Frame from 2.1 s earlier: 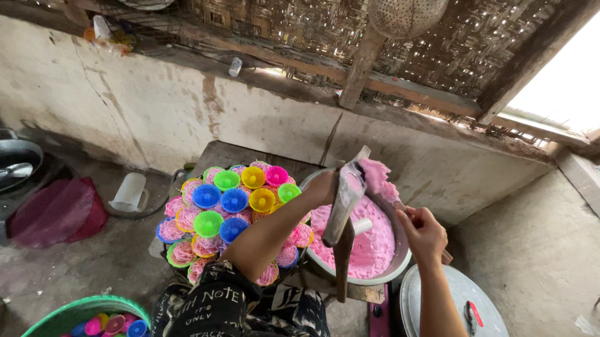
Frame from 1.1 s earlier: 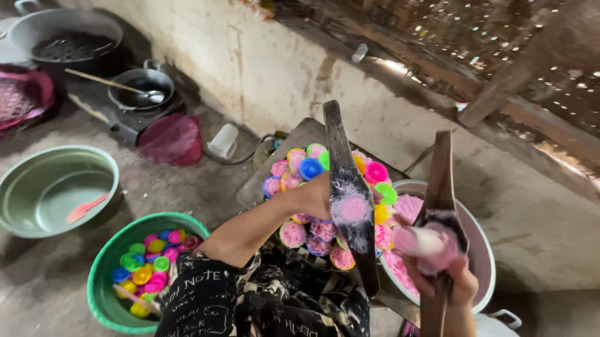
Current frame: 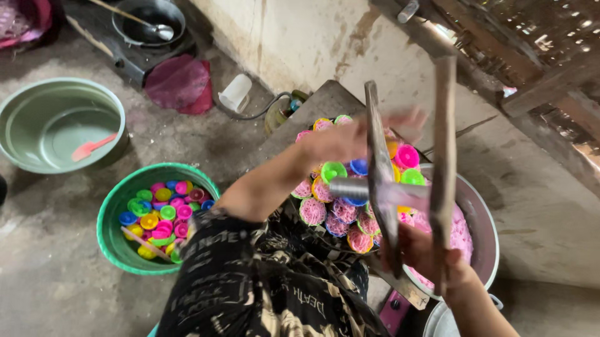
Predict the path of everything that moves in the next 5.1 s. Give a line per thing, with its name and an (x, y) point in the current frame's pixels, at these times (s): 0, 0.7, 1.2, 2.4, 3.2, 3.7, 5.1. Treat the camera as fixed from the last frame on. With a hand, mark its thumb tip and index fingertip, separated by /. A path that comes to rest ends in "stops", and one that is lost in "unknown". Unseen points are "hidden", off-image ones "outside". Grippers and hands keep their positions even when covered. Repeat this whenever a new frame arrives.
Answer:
wooden press handle with metal barrel: (380, 190) (393, 189) (391, 179) (382, 174) (369, 164) (371, 162) (360, 155)
wooden press handle with white plunger: (442, 192) (438, 180) (423, 168) (407, 169) (391, 154) (388, 153) (377, 148)
left hand: (369, 175)/(412, 122) (361, 64)/(396, 75) (344, 55)/(376, 67) (349, 45)/(385, 63) (313, 43)/(358, 48) (309, 43)/(347, 54) (332, 153)/(344, 137)
right hand: (458, 257)/(387, 229) (476, 229)/(424, 225) (457, 216)/(422, 210) (430, 221)/(415, 216) (425, 184)/(405, 206) (421, 182)/(415, 202) (396, 186)/(383, 187)

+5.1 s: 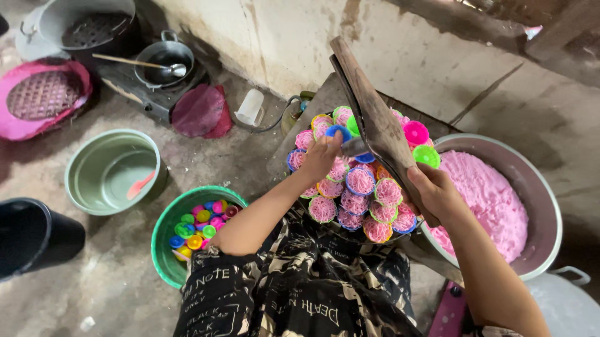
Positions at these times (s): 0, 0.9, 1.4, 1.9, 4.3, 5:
wooden press handle with metal barrel: (367, 145) (446, 167) (480, 197) (489, 208) (459, 204) (353, 142)
wooden press handle with white plunger: (384, 134) (473, 163) (513, 188) (526, 203) hidden (459, 182)
left hand: (340, 148)/(349, 130) (331, 200)/(331, 169) (334, 184)/(331, 138) (337, 182)/(317, 140) (455, 210)/(481, 186) (385, 163)/(382, 136)
right hand: (412, 170)/(401, 173) (489, 212)/(460, 216) (529, 258)/(483, 249) (539, 274)/(487, 264) unknown

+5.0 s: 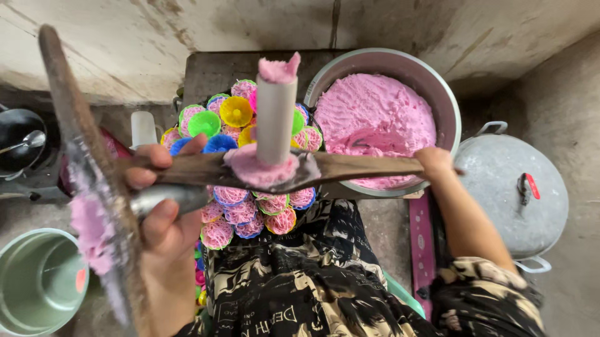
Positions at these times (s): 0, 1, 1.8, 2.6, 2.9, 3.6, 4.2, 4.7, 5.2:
wooden press handle with metal barrel: (101, 220) (78, 216) (172, 190) (384, 103) (368, 86) (372, 94) (374, 107) (369, 93) (368, 93)
wooden press handle with white plunger: (272, 168) (254, 182) (297, 187) (364, 138) (358, 133) (353, 143) (363, 142) (360, 136) (354, 141)
wooden-handled spatula: (422, 163) (398, 159) (419, 148) (479, 98) (516, 63) (498, 99) (400, 114) (431, 126) (421, 123)
left hand: (171, 206)/(147, 182) (148, 221)/(127, 197) (238, 189)/(232, 163) (375, 103)/(369, 92) (364, 92)/(357, 81) (364, 92)/(358, 80) (370, 101)/(370, 84) (359, 83)/(357, 71) (358, 87)/(356, 78)
right hand: (416, 163)/(416, 160) (383, 158)/(391, 163) (429, 153)/(429, 151) (434, 95)/(426, 82) (510, 67)/(544, 56) (444, 101)/(466, 99) (410, 124)/(406, 121) (424, 123)/(438, 120) (417, 120)/(434, 114)

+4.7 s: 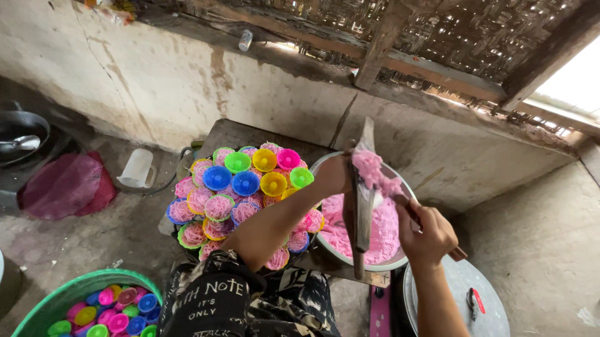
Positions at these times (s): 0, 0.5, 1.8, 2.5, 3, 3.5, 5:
wooden press handle with metal barrel: (364, 183) (363, 182) (328, 144) (299, 178) (322, 184) (318, 222) (325, 192)
wooden press handle with white plunger: (351, 213) (346, 216) (349, 204) (374, 179) (355, 177) (371, 178) (342, 180)
wooden-handled spatula: (411, 208) (403, 208) (408, 233) (383, 260) stops
left hand: (358, 173)/(357, 165) (357, 175)/(356, 170) (342, 161)/(345, 151) (303, 187)/(312, 168) (311, 201)/(313, 178) (280, 154)/(314, 79) (251, 104)/(277, 113)
right hand: (404, 207)/(415, 206) (399, 207)/(411, 205) (414, 221)/(411, 211) (360, 202)/(391, 154) (333, 225)/(363, 174) (429, 245)/(353, 262) (379, 208)/(371, 222)

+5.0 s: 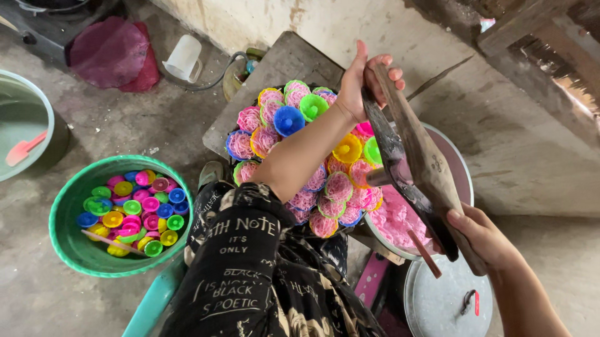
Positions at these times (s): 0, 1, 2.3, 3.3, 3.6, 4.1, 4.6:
wooden press handle with metal barrel: (401, 173) (388, 144) (373, 139) (432, 160) (402, 249) (360, 221) (332, 200)
wooden press handle with white plunger: (427, 168) (416, 139) (391, 134) (477, 138) (441, 242) (490, 294) (457, 251)
left hand: (356, 38)/(385, 62) outside (318, 6)/(358, 21) (424, 152)/(420, 143) (395, 246)/(401, 230) (360, 220)/(375, 207) (360, 227)/(364, 204)
right hand: (452, 211)/(431, 217) (444, 179)/(416, 194) (412, 171)/(408, 181) (459, 173)/(453, 178) (434, 244)/(458, 249) (554, 308)/(599, 319) (527, 305)/(537, 300)

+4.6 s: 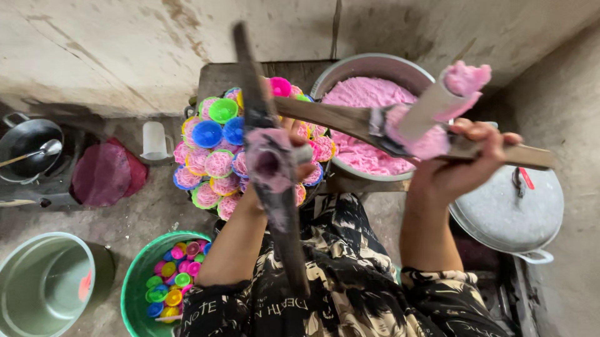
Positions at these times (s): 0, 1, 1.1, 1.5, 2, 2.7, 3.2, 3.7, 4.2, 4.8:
wooden press handle with metal barrel: (269, 164) (240, 155) (242, 152) (247, 155) (272, 138) (396, 100) (384, 92) (378, 92) (371, 84) (381, 99)
wooden press handle with white plunger: (412, 134) (352, 125) (351, 124) (351, 121) (348, 144) (366, 149) (361, 142) (355, 144) (361, 140) (356, 150)
wooden-handled spatula: hidden (419, 174) (420, 175) (421, 161) (422, 140) (498, 25) (514, 42) (491, 53) (495, 52) (461, 64)
left hand: (310, 170)/(300, 149) (295, 156)/(278, 135) (297, 154)/(281, 131) (302, 149)/(287, 132) (316, 137)/(312, 117) (391, 103)/(386, 88) (378, 91)/(372, 81) (372, 99)/(365, 89) (366, 80)/(360, 67) (378, 103)/(370, 92)
right hand: (499, 136)/(509, 125) (414, 169)/(416, 167) (402, 168)/(406, 168) (374, 160)/(369, 152) (430, 141)/(433, 144) (472, 65)/(462, 56) (491, 43)/(515, 35) (451, 70)/(466, 56) (484, 63)/(498, 44) (413, 82)/(418, 74)

